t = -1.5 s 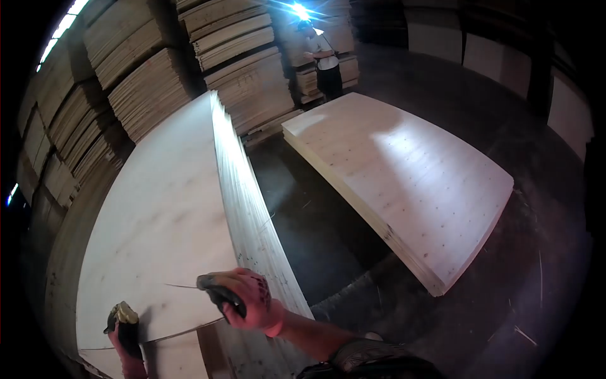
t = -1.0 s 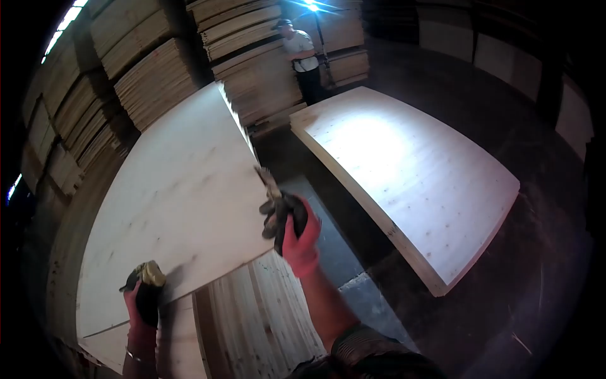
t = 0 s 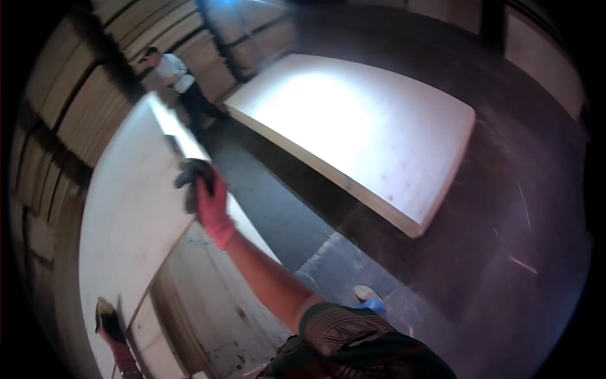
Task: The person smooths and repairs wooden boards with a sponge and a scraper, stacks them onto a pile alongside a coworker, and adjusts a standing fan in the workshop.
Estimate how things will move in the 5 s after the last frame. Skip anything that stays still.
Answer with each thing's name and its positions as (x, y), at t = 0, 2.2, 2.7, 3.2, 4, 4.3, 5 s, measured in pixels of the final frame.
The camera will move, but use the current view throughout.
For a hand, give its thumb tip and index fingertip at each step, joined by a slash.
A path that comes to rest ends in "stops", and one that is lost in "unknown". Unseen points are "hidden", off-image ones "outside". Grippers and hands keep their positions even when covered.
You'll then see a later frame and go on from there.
yellow sponge-like lump: (104, 307) hidden (91, 349) (90, 350) hidden hidden (269, 161)
metal scraper: (176, 152) hidden (306, 95) (309, 95) (324, 233) (369, 240) (451, 248)
knotty plywood sheet: (128, 194) hidden (80, 236) (88, 223) (99, 148) outside (367, 106)

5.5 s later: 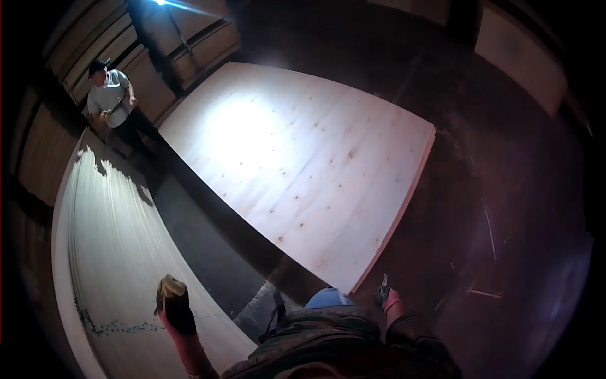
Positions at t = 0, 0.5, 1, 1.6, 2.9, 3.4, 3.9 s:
yellow sponge-like lump: (171, 286) (215, 255) (287, 267) (305, 235) (297, 270) (321, 241) (359, 190)
metal scraper: (384, 284) (391, 284) (400, 298) (398, 256) (277, 228) (351, 238) (373, 177)
left hand: (177, 290)/(173, 282) (213, 258)/(213, 251) (285, 267)/(286, 263) (305, 239)/(303, 235) (297, 272)/(295, 270) (318, 242)/(318, 241) (355, 187)/(357, 188)
right hand: (384, 286)/(381, 288) (392, 284)/(390, 285) (401, 299)/(400, 302) (403, 257)/(401, 258) (283, 225)/(282, 223) (359, 242)/(355, 242) (378, 183)/(377, 178)

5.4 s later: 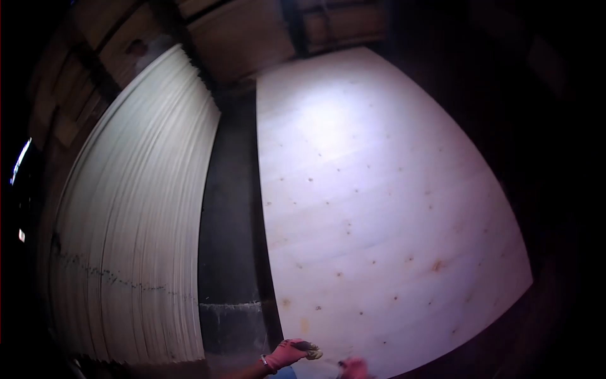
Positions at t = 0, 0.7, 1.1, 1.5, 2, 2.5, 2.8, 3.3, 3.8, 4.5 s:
yellow sponge-like lump: (312, 353) outside hidden hidden hidden hidden hidden hidden hidden (48, 305)
metal scraper: (342, 365) outside hidden hidden hidden hidden hidden hidden hidden hidden
streaked plywood sheet: hidden (63, 223) (63, 223) (63, 223) (63, 223) (65, 240) (59, 239) (65, 229) (68, 220) (61, 227)
right hand: (344, 364)/(348, 362) outside unknown

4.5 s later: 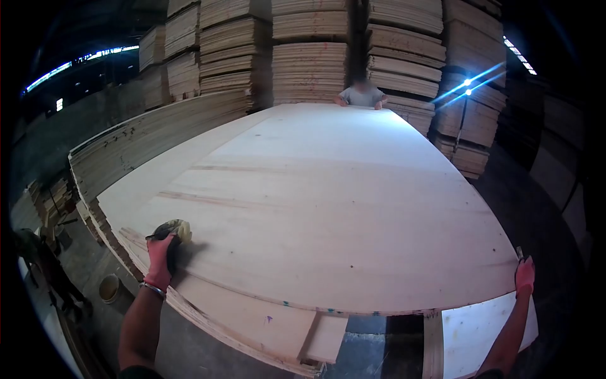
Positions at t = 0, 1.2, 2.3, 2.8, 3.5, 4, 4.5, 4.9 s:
yellow sponge-like lump: (180, 230) (175, 228) (158, 221) hidden hidden (480, 223) (423, 248) (475, 258)
metal scraper: (520, 254) (516, 258) (496, 282) (408, 328) (439, 367) outside outside outside
streaked plywood sheet: (331, 180) (328, 179) (346, 190) (305, 155) (504, 208) (472, 274) stops
left hand: (173, 231)/(175, 223) (168, 231)/(169, 221) (155, 233)/(149, 224) (187, 137)/(180, 99) unknown
right hand: (524, 259)/(527, 258) (521, 263)/(522, 265) (499, 285)/(497, 289) (409, 330)/(407, 333) (437, 354)/(433, 356) outside outside outside

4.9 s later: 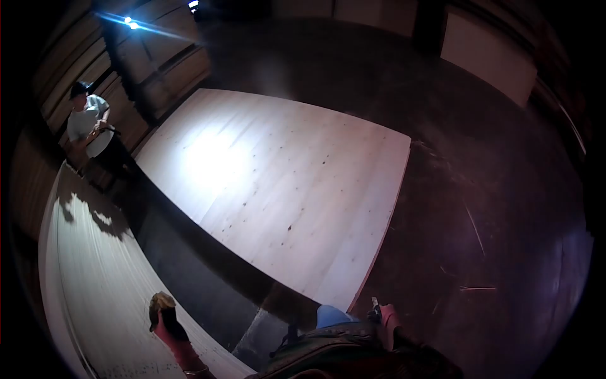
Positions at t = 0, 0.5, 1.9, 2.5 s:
yellow sponge-like lump: (162, 302) (262, 257) (232, 282) outside
metal scraper: (375, 305) (374, 300) (315, 286) hidden
left hand: (159, 310)/(156, 299) (259, 258)/(259, 253) (229, 286)/(230, 286) outside
right hand: (375, 303)/(371, 309) (377, 302)/(376, 303) (328, 280)/(330, 280) (304, 301)/(304, 302)

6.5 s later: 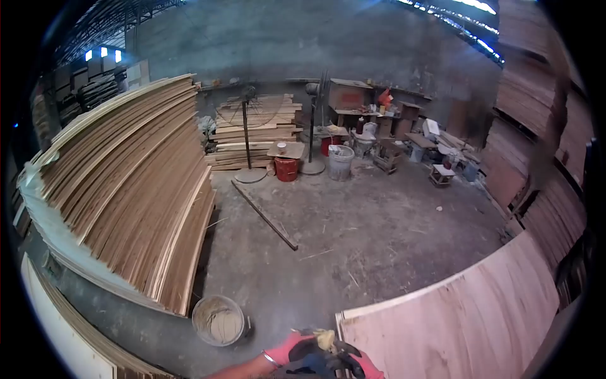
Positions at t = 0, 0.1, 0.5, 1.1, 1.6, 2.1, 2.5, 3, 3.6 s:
yellow sponge-like lump: (326, 339) (317, 297) (301, 200) (325, 146) (309, 152) (316, 161) (315, 164) (311, 164) (310, 167)
metal scraper: (343, 348) (351, 304) hidden hidden hidden hidden hidden hidden hidden
left hand: (315, 344)/(323, 334) (307, 298)/(314, 293) (299, 203)/(301, 202) (325, 148)/(325, 148) (311, 153)/(311, 153) (316, 161)/(315, 162) (314, 164)/(314, 165) (311, 165)/(310, 165) (310, 169)/(309, 169)
right hand: (347, 353)/(339, 345) (354, 305)/(347, 299) (343, 190)/(346, 188) (363, 166)/(363, 168) (327, 132)/(328, 134) (314, 125)/(312, 127) (310, 127)/(310, 128) (311, 126)/(310, 129) (317, 131)/(316, 131)

